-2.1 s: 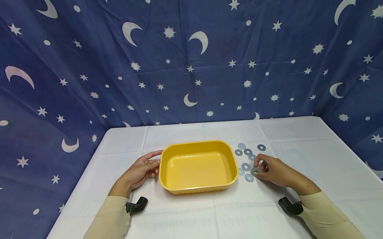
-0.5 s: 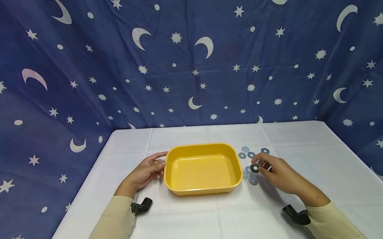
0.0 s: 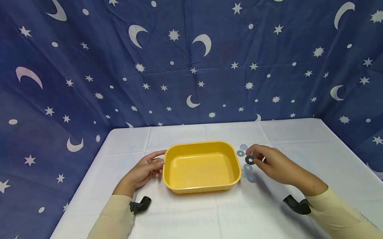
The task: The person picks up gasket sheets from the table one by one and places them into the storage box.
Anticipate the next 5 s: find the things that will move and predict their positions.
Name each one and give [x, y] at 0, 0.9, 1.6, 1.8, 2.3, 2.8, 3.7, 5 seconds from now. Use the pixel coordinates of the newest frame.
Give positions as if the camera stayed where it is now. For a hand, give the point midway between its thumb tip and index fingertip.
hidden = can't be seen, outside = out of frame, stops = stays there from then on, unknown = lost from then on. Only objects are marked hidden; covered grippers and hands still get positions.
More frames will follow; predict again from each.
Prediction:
round metal washer gasket: [250, 160] [237, 157] [223, 161] [218, 163] [211, 169] [211, 173] [211, 175] [211, 176]
right hand: [249, 158] [236, 157] [222, 160] [218, 163] [211, 168] [210, 171] [211, 172] [234, 158]

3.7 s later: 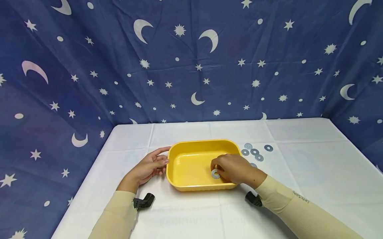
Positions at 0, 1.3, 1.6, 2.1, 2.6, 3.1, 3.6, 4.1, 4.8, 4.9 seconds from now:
right hand: [215, 171] [239, 157] [247, 157] [252, 159] [254, 165] [255, 171] [254, 174] stops

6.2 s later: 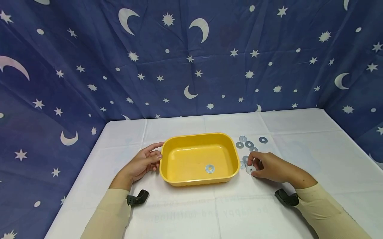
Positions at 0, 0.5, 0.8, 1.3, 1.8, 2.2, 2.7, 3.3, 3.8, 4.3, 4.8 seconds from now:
round metal washer gasket: [250, 170] [250, 170] [251, 170] [251, 164] [249, 155] [240, 153] [226, 154] [219, 162] [218, 165] stops
right hand: [250, 171] [250, 169] [250, 169] [251, 162] [247, 154] [238, 153] [225, 155] [219, 161] stops

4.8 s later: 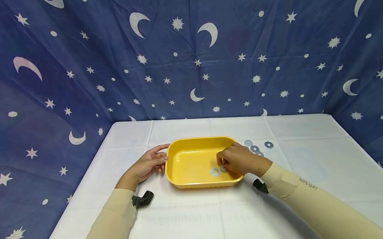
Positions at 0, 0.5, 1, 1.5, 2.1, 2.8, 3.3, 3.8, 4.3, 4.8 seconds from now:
right hand: [222, 166] [222, 167] [220, 163] [221, 159] [240, 153] [247, 157] [249, 158] [251, 162] stops

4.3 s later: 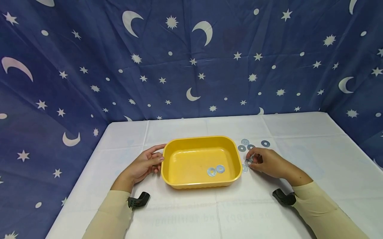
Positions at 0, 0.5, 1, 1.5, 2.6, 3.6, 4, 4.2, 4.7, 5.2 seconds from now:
round metal washer gasket: [248, 163] [249, 163] [249, 163] [249, 164] [249, 164] [250, 162] [250, 158] [250, 156] [250, 153] [242, 150]
right hand: [248, 163] [248, 163] [248, 164] [249, 164] [249, 164] [249, 162] [248, 157] [248, 156] [249, 153] [241, 149]

